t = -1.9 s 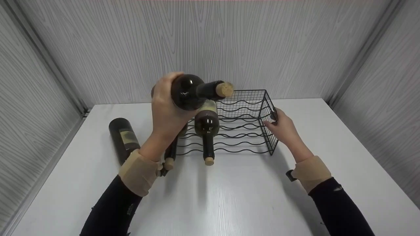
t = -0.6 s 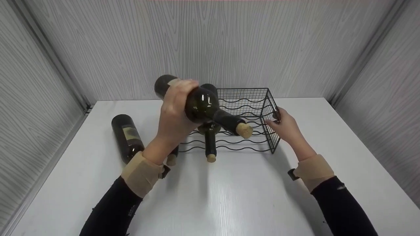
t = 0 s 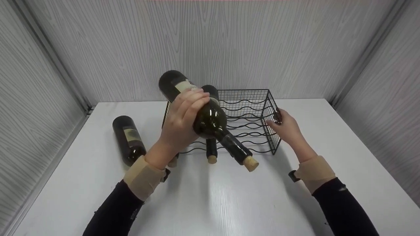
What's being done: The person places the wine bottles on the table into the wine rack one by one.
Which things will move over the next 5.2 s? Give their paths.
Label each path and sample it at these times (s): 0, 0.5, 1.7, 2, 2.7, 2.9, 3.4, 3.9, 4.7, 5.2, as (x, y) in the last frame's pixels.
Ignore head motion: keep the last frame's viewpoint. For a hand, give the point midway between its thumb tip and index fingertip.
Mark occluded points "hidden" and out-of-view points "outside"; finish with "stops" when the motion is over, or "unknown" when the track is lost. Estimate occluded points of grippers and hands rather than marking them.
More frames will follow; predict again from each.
dark wine bottle with white label: (201, 111) (201, 113) (208, 115) (211, 116) (214, 122) (215, 122) (217, 125) (217, 124) stops
left hand: (205, 102) (207, 106) (213, 107) (217, 109) (221, 116) (221, 117) (223, 119) (223, 119) (223, 116) (223, 116)
right hand: (269, 111) (277, 101) (227, 133) (222, 141) (216, 152) (216, 156) (224, 162) (224, 162) (224, 158) (223, 156)

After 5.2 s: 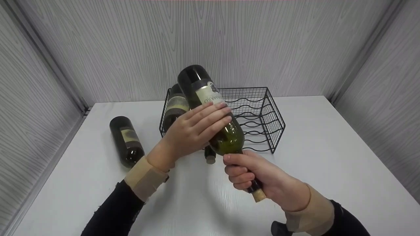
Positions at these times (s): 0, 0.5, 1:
left hand: (221, 116) (216, 113) (177, 90)

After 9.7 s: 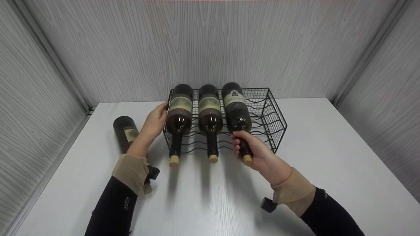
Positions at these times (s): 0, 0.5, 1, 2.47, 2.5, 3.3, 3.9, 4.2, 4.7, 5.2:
right hand: (231, 132) (230, 132) (230, 133) (265, 121) (266, 119) (292, 96) (291, 102) (278, 108) (274, 111) (274, 112)

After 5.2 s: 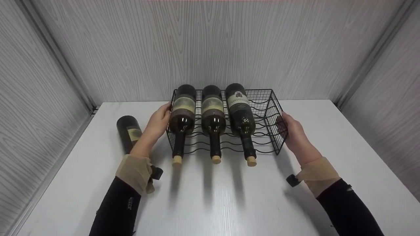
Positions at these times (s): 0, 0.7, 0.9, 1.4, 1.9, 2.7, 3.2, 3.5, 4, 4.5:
left hand: (167, 103) (167, 103) (167, 103) (167, 103) (151, 98) (121, 114) (134, 131) (134, 130) (132, 135) (133, 136)

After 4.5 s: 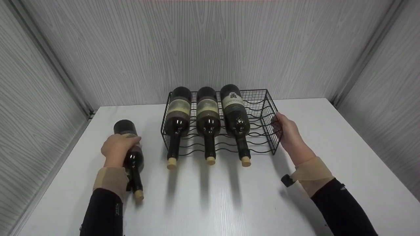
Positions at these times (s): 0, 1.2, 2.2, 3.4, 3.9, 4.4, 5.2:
dark wine bottle with yellowish label: (132, 151) (131, 148) (135, 138) (138, 119) (155, 115) (171, 116) (177, 123)
left hand: (128, 139) (127, 135) (132, 122) (139, 94) (158, 89) (176, 89) (185, 94)

